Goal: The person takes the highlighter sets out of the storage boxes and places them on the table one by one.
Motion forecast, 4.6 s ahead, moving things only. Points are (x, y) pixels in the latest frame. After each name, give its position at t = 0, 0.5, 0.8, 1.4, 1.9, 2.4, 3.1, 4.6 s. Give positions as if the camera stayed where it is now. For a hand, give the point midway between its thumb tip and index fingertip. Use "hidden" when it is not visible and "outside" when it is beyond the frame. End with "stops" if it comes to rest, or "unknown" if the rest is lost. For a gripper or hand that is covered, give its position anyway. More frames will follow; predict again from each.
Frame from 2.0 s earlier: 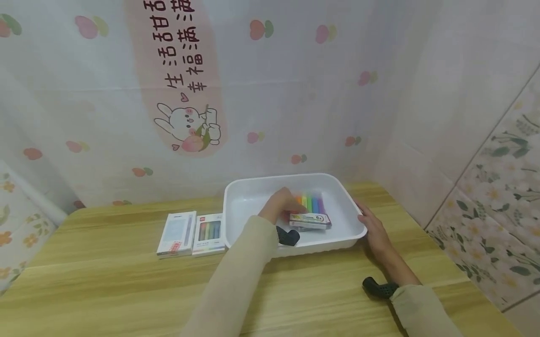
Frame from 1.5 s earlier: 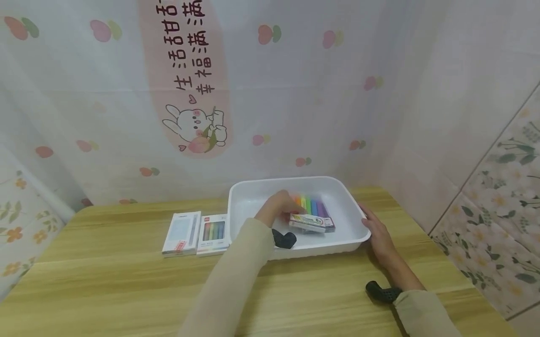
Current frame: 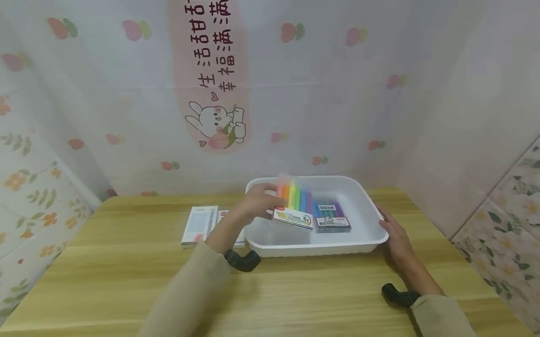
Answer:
rainbow highlighter pack: (294, 202) (265, 202) (244, 207) (211, 204) (194, 205) (179, 206) (163, 216) (168, 224)
left hand: (287, 197) (258, 195) (234, 201) (199, 199) (183, 197) (167, 200) (151, 210) (158, 222)

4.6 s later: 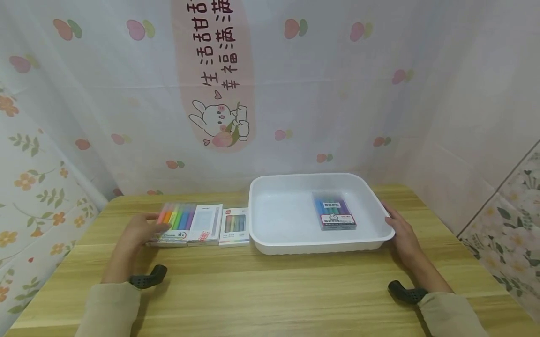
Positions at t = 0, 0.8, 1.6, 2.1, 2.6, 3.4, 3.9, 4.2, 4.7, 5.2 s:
left hand: (164, 220) (164, 224) (197, 201) (243, 192) (285, 191) (311, 197) (324, 198) (327, 200) stops

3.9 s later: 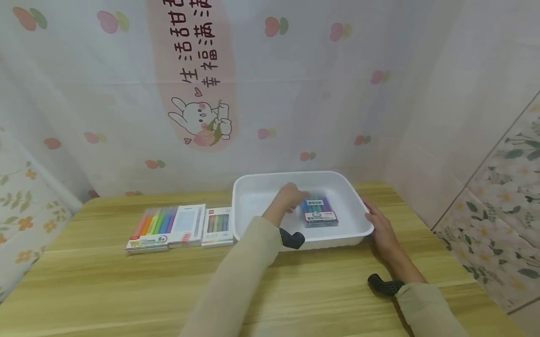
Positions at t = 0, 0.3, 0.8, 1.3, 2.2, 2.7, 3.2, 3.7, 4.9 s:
blue and purple highlighter pack: (318, 209) (318, 209) (318, 209) (319, 209) (319, 208) (316, 211) (309, 204) (301, 198) (250, 205)
left hand: (307, 195) (310, 197) (311, 199) (309, 201) (306, 190) (307, 192) (305, 187) (294, 179) (240, 185)

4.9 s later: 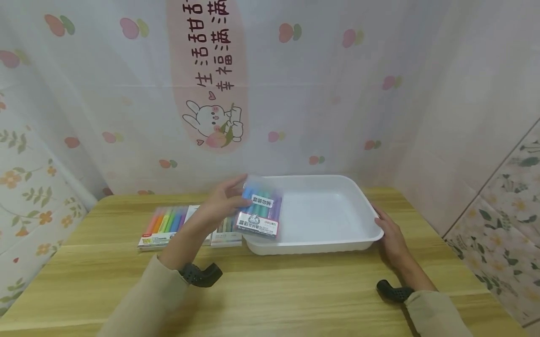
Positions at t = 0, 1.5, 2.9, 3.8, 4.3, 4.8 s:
blue and purple highlighter pack: (261, 208) (160, 205) (120, 218) (123, 227) (126, 226) (129, 227)
left hand: (251, 188) (144, 190) (109, 205) (106, 215) (113, 214) (120, 216)

